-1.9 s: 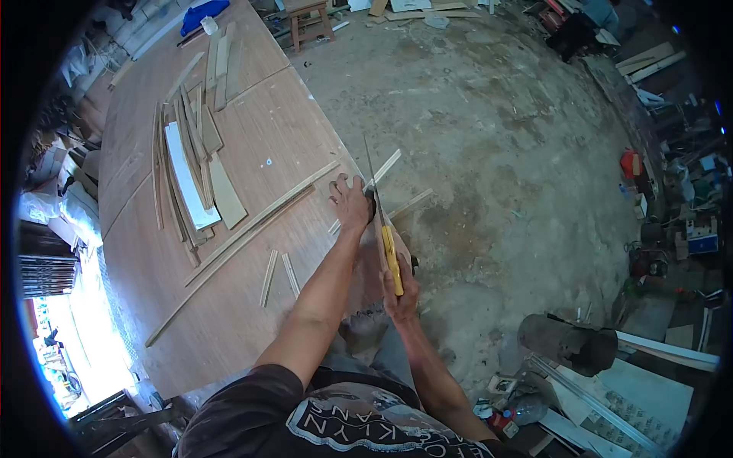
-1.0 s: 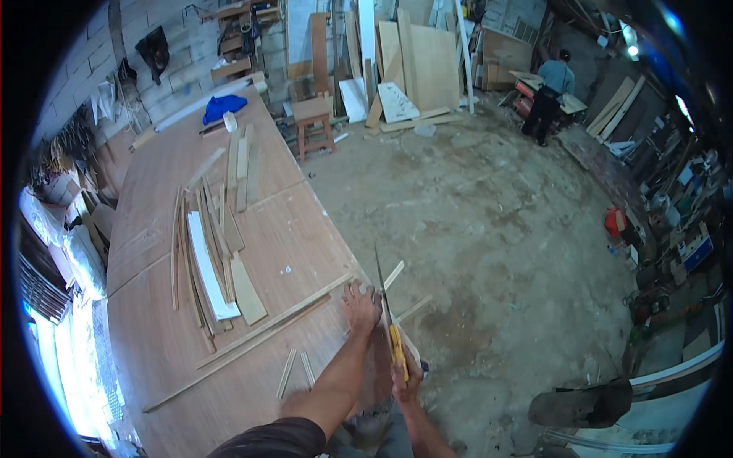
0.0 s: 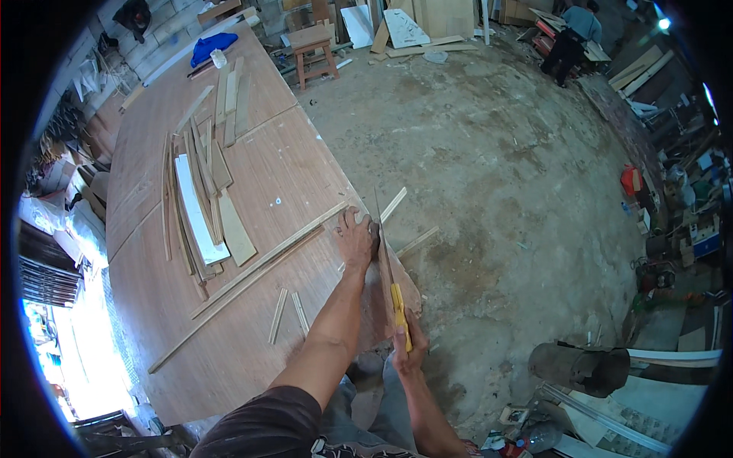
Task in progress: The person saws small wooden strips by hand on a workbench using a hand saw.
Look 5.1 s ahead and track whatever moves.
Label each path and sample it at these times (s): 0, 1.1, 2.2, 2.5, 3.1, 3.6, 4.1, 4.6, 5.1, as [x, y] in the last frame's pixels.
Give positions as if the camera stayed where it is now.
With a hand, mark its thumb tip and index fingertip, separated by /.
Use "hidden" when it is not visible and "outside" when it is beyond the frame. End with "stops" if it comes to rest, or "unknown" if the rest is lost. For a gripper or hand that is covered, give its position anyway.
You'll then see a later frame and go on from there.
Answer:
hand saw with yellow handle: [392, 278] [392, 266] [392, 267] [392, 257] [391, 233] [393, 259] [391, 232] [394, 256] [384, 229]
right hand: [402, 324]/[407, 307] [404, 321]/[414, 301] [401, 310]/[410, 289] [400, 302]/[408, 282] [400, 276]/[403, 257] [401, 304]/[405, 286] [397, 272]/[399, 256] [406, 297]/[408, 277] [387, 266]/[388, 253]

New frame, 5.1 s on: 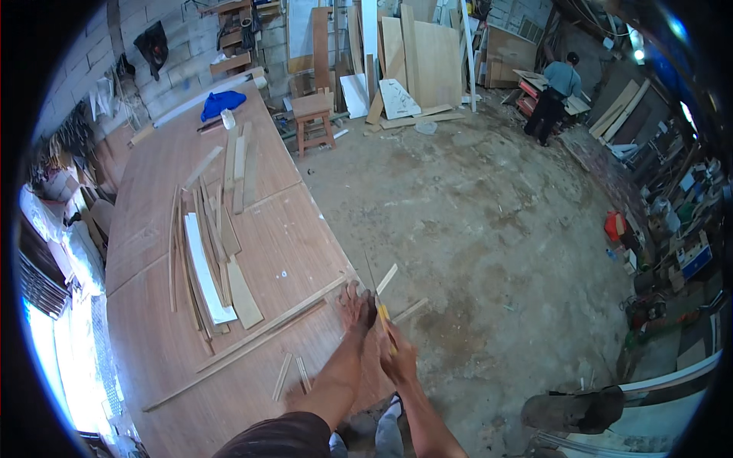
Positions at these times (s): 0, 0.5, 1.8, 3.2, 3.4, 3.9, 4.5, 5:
hand saw with yellow handle: [381, 303] [392, 325] [387, 330] [390, 321] [384, 300] [386, 307] [388, 313] [377, 302]
right hand: [384, 335]/[384, 324] [400, 363]/[403, 348] [396, 367]/[398, 352] [396, 346]/[396, 332] [392, 330]/[391, 318] [389, 330]/[389, 320] [398, 338]/[399, 325] [392, 336]/[391, 325]

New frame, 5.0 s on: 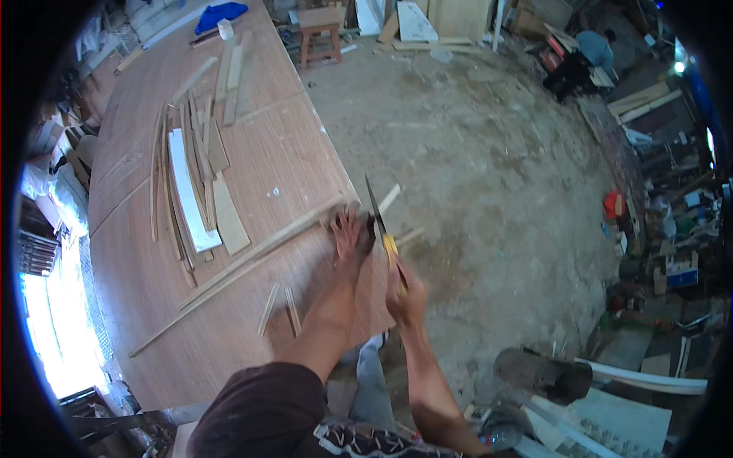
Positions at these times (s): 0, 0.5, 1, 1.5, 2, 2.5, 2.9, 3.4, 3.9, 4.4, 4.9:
hand saw with yellow handle: [386, 235] [401, 254] [390, 230] [391, 217] [391, 236] [393, 221] [389, 218] [396, 242] [395, 222] [385, 216] [390, 213]
right hand: [398, 274]/[398, 262] [403, 286]/[406, 271] [398, 269]/[406, 250] [391, 247]/[399, 234] [398, 262]/[405, 251] [392, 253]/[400, 240] [389, 250]/[396, 238] [398, 266]/[405, 255] [399, 250]/[406, 240] [391, 245]/[396, 235] [395, 232]/[400, 227]

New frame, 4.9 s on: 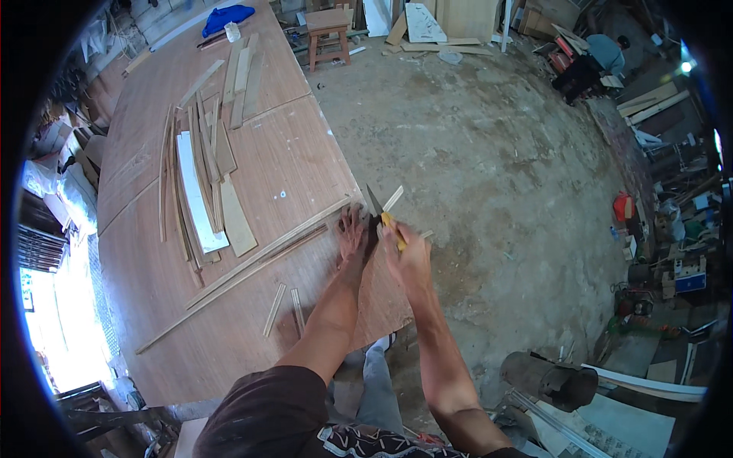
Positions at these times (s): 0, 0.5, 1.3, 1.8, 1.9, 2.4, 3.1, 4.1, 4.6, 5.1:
hand saw with yellow handle: [384, 215] [390, 238] [443, 302] [457, 305] [460, 310] [463, 320] [400, 296] [446, 307] [421, 296] [411, 290]
short pale wooden strip: [371, 226] [360, 249] [356, 241] [353, 257] [355, 256] [343, 280] [303, 302] [356, 266] [360, 246] [360, 246]
left hand: [367, 228]/[367, 215] [372, 229]/[371, 218] [335, 225]/[335, 224] [326, 271]/[323, 258] [325, 271]/[317, 259] [343, 261]/[331, 256] [303, 277]/[305, 266] [364, 261]/[363, 250] [370, 247]/[370, 240] [375, 245]/[372, 239]
right hand: [389, 234]/[394, 229] [392, 243]/[394, 239] [460, 334]/[457, 320] [477, 336]/[473, 321] [481, 339]/[477, 325] [478, 350]/[479, 334] [424, 337]/[430, 313] [460, 342]/[461, 321] [432, 341]/[438, 318] [421, 336]/[431, 313]

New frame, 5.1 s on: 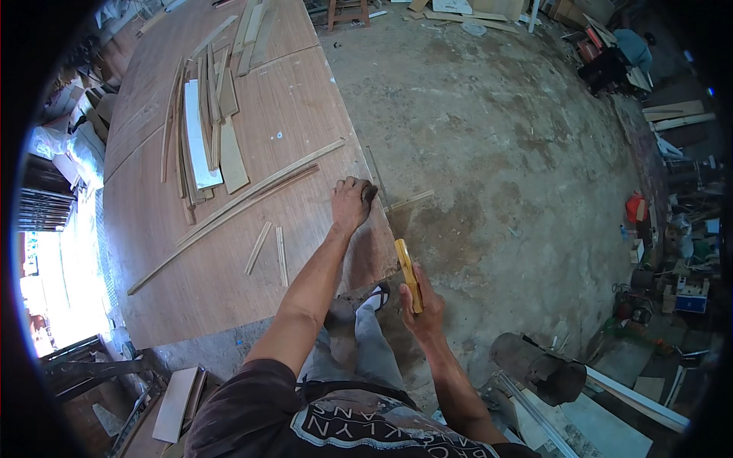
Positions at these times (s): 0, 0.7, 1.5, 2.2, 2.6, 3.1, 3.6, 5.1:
hand saw with yellow handle: [397, 237] [413, 226] [394, 226] [397, 241] [404, 268] [401, 240] [401, 244] [427, 253]
left hand: [370, 193]/[369, 186] [371, 185]/[365, 179] [375, 200]/[366, 189] stops
right hand: [402, 287]/[416, 265] [417, 273]/[430, 254] [403, 269]/[414, 249] [409, 282]/[415, 264] [418, 311]/[424, 293] [414, 282]/[422, 264] [412, 287]/[419, 269] [439, 299]/[445, 281]

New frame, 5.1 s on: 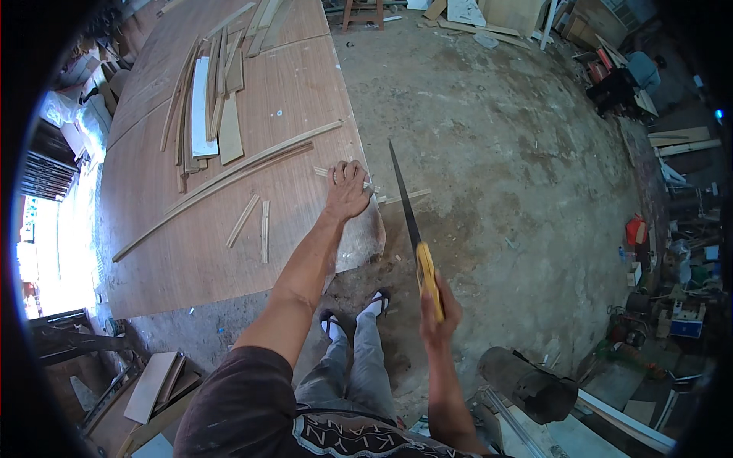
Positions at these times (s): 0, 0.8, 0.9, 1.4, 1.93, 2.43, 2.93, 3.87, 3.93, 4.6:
hand saw with yellow handle: [418, 240] [387, 217] [386, 212] [393, 236] [388, 231] [390, 220] [393, 249] [387, 215] [391, 225] [393, 213]
right hand: [427, 290]/[435, 273] [394, 259]/[405, 241] [393, 258]/[404, 240] [398, 274]/[407, 256] [395, 280]/[403, 263] [398, 270]/[408, 254] [401, 291]/[411, 274] [400, 271]/[408, 256] [400, 272]/[408, 257] [401, 261]/[412, 242]

